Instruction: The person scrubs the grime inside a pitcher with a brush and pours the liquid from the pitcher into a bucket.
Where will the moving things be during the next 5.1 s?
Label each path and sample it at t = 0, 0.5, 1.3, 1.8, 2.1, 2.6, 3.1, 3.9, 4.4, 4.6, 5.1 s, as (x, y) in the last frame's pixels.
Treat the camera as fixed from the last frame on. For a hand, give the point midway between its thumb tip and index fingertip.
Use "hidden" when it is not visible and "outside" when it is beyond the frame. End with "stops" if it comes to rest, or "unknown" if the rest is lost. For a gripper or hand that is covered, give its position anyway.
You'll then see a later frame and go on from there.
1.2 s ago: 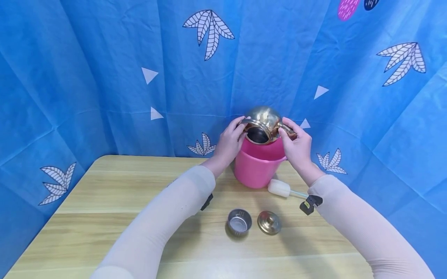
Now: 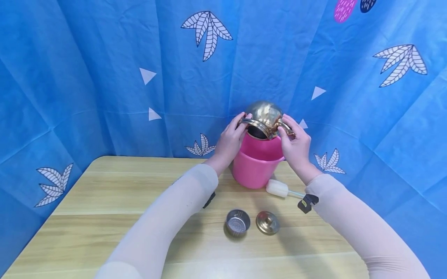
gold metal teapot-style pitcher: (264, 120) (265, 118) (264, 114) (264, 112) (264, 110) (265, 109) (266, 107) (266, 103) stops
left hand: (246, 125) (247, 121) (246, 118) (246, 116) (246, 115) (246, 113) (246, 113) (246, 110) stops
right hand: (279, 122) (279, 121) (278, 119) (278, 117) (278, 116) (278, 114) (278, 113) (278, 109) stops

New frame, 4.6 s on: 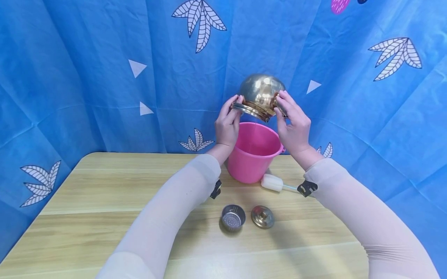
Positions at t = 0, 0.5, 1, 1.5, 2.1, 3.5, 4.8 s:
gold metal teapot-style pitcher: (262, 95) (262, 95) (262, 99) (260, 107) (259, 116) (254, 129) (239, 135)
left hand: (240, 102) (240, 102) (240, 106) (241, 113) (240, 120) (239, 124) (225, 124)
right hand: (273, 102) (274, 101) (273, 104) (271, 111) (272, 117) (271, 122) (259, 127)

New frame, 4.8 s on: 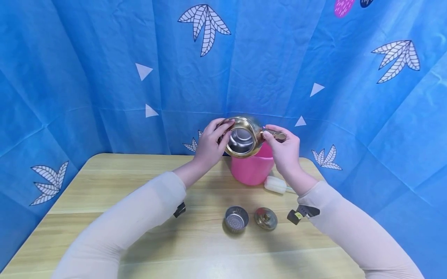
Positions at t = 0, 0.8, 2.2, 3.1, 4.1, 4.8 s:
gold metal teapot-style pitcher: (243, 136) (228, 146) (200, 167) (192, 174) (185, 185) (182, 189)
left hand: (230, 126) (214, 138) (186, 160) (178, 166) (170, 175) (167, 178)
right hand: (263, 129) (248, 138) (220, 157) (211, 163) (202, 173) (199, 179)

